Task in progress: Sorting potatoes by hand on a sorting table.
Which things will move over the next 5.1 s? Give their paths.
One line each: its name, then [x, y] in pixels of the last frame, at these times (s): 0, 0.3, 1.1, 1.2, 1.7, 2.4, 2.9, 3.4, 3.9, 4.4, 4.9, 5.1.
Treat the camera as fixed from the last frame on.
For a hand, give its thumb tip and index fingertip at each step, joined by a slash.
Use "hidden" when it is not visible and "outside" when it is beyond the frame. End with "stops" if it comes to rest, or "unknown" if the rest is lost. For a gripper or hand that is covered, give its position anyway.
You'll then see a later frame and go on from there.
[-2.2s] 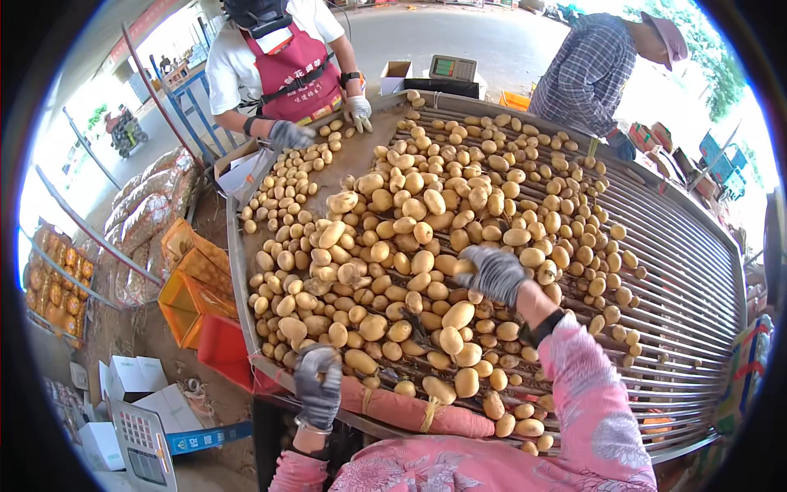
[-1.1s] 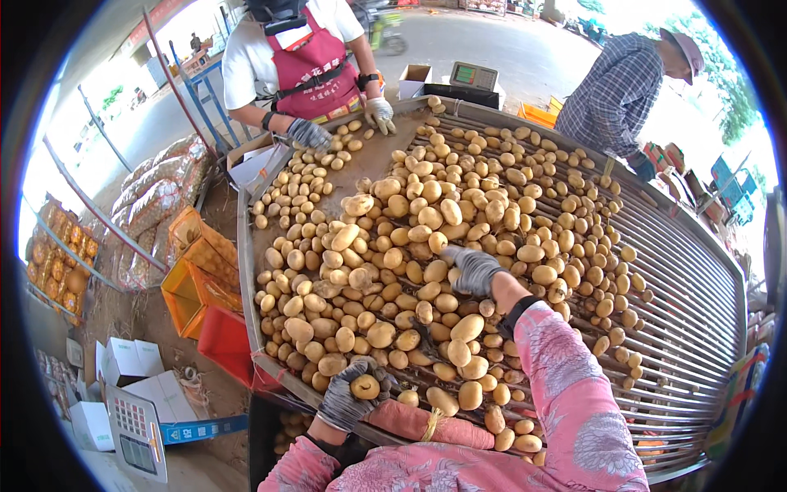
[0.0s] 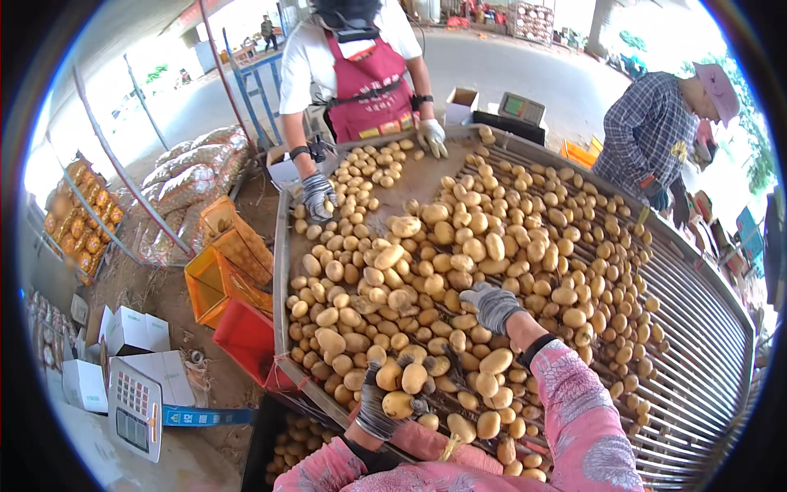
handful of yellow potatoes: [398, 385] [385, 384] [387, 379] [380, 383] [342, 425] hidden hidden hidden hidden hidden hidden hidden
handful of yellow potatoes: hidden hidden hidden hidden hidden hidden hidden [566, 301] [555, 329] [404, 416] [362, 419] [368, 418]
left hand: [369, 359]/[407, 359] [355, 358]/[393, 356] [350, 369]/[387, 352] [338, 366]/[374, 356] [311, 415]/[330, 396] [277, 451]/[277, 444] [395, 425]/[396, 417] [387, 413]/[387, 410] [429, 405]/[446, 398] [371, 394]/[405, 397] [326, 403]/[363, 401] [332, 400]/[370, 399]
right hand: [474, 309]/[464, 295] [468, 305]/[467, 286] [450, 263]/[439, 248] [455, 285]/[446, 265] [379, 400]/[377, 368] [391, 456]/[379, 425] [549, 395]/[551, 380] [558, 318]/[577, 297] [553, 337]/[563, 310] [517, 393]/[525, 361] [431, 382]/[425, 360] [465, 372]/[453, 361]

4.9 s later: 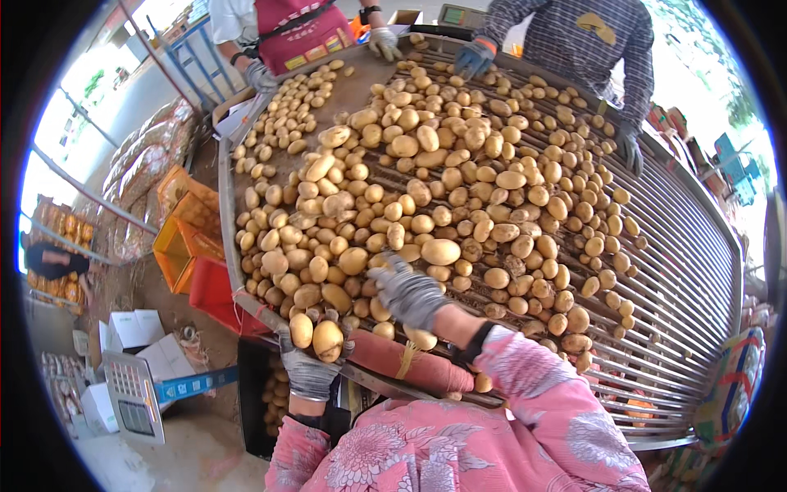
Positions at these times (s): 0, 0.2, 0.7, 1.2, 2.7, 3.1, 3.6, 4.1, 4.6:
handful of yellow potatoes: [316, 336] [319, 334] [347, 345] [338, 353] hidden hidden hidden hidden hidden
large round potato: hidden [429, 294] [418, 306] [395, 337] hidden hidden hidden hidden hidden
handful of large yellow potatoes: hidden hidden hidden hidden hidden hidden [551, 225] [541, 205] [419, 301]
left hand: [278, 325]/[314, 316] [282, 320]/[317, 312] [331, 340]/[351, 311] [285, 344]/[330, 323] [379, 294]/[363, 272] [332, 277]/[319, 257] [347, 327]/[340, 308] [373, 345]/[367, 322] [387, 284]/[424, 286]
right hand: [384, 289]/[375, 266] [414, 272]/[402, 262] [419, 269]/[397, 257] [370, 315]/[359, 288] [465, 253]/[482, 217] [518, 208]/[520, 193] [562, 226]/[556, 212] [542, 219]/[550, 195] [432, 301]/[429, 263]

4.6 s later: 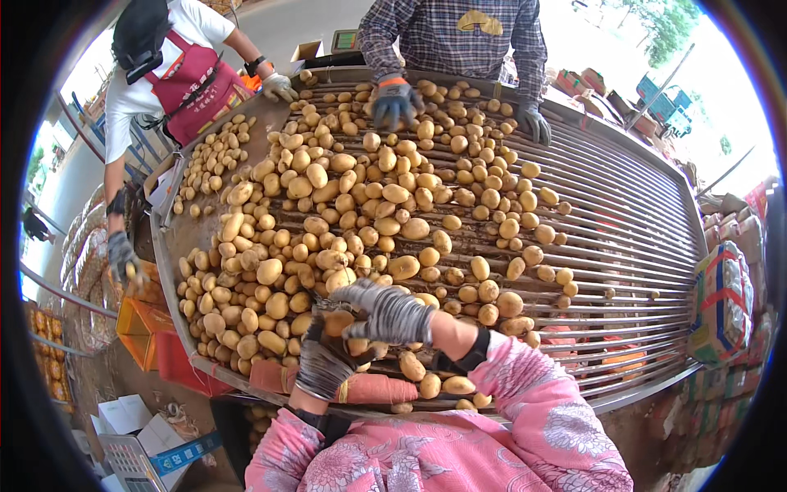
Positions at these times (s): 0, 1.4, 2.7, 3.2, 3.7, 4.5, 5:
handful of large yellow potatoes: [342, 327] [342, 335] [350, 344] [357, 351] [329, 348] [243, 410] [263, 468]
left hand: [311, 318]/[345, 312] [309, 327]/[346, 304] [317, 342]/[348, 319] [322, 343]/[359, 317] [289, 337]/[330, 318] [208, 435]/[218, 397] [245, 482]/[242, 458]
right hand: [350, 325]/[341, 291] [371, 287]/[366, 263] [386, 266]/[375, 228] [331, 340]/[315, 299] [497, 215]/[504, 200] [287, 401]/[264, 361] [281, 441]/[250, 419]

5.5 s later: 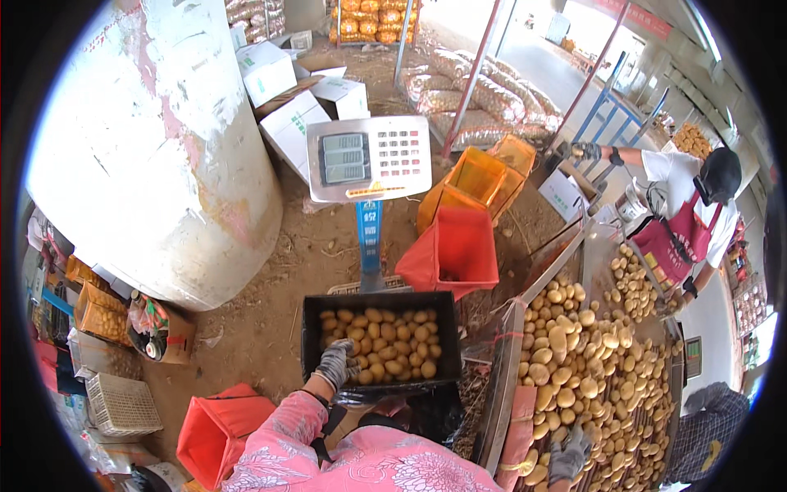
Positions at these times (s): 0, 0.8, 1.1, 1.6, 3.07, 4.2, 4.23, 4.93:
left hand: [348, 342]/[350, 339] [525, 345]/[534, 332] [527, 348]/[535, 337] stops
right hand: [556, 445]/[581, 427] [565, 438]/[593, 421] [566, 401]/[592, 381] [579, 374]/[590, 358] [571, 325]/[576, 309] [597, 331]/[608, 311] [592, 334]/[602, 313] [582, 334]/[588, 317]

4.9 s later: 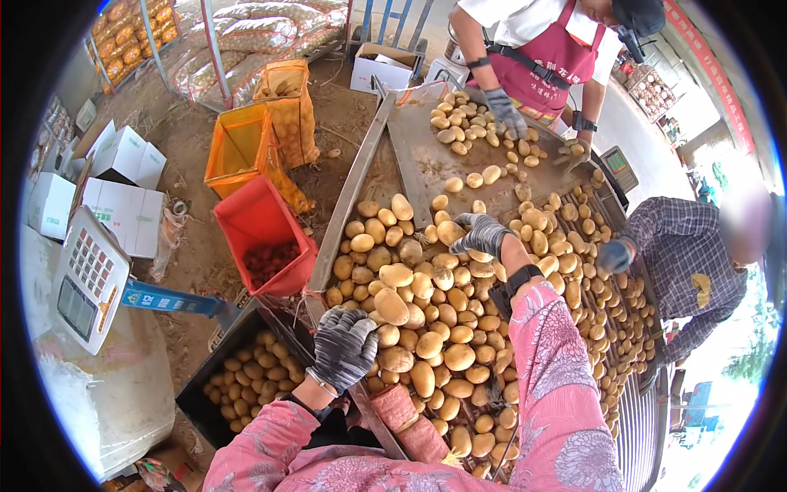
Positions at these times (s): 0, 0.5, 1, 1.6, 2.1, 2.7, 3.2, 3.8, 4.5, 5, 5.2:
bunch of three blemished potatoes: [451, 234] [520, 382] [508, 470] outside outside hidden hidden hidden hidden hidden hidden
large oblong potato: [391, 306] [386, 300] [473, 382] outside outside outside outside hidden hidden hidden hidden
left hand: [373, 333]/[371, 326] [384, 330]/[392, 297] [463, 370]/[470, 360] outside outside outside outside outside [362, 456]/[370, 442] [373, 411]/[377, 397] [411, 387]/[424, 377]
right hand: [455, 254]/[457, 222] [546, 393]/[527, 356] [531, 481]/[510, 452] outside outside outside outside outside outside/[488, 474] [432, 411]/[432, 397] [435, 424]/[431, 413]

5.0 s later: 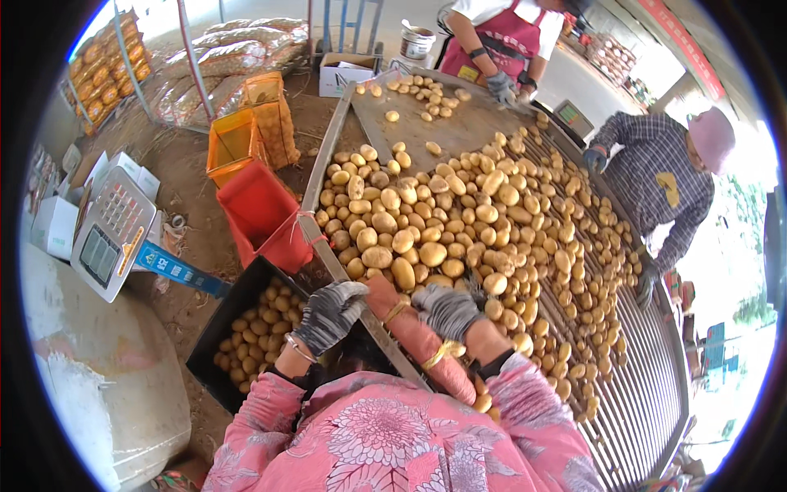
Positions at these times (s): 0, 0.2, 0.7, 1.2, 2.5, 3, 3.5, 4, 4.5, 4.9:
oval potato with dark spot: hidden hidden [407, 271] [445, 279] outside hidden hidden hidden hidden hidden
brownish potato: hidden hidden hidden hidden hidden hidden hidden hidden [509, 328] [493, 303]
left hand: [361, 302]/[364, 289] [395, 286]/[406, 278] [404, 285]/[409, 261] [443, 290]/[435, 263] [453, 360]/[460, 355] [447, 381]/[455, 373] [374, 323]/[379, 315] [421, 310]/[423, 304] [363, 225]/[365, 211] [458, 282]/[460, 263]
right hand: [420, 313]/[418, 303] [427, 330]/[422, 320] [435, 343]/[426, 327] [432, 300]/[446, 261] outside outside [510, 361]/[509, 348] [471, 348]/[468, 337] [513, 333]/[516, 313] [506, 293]/[496, 285]

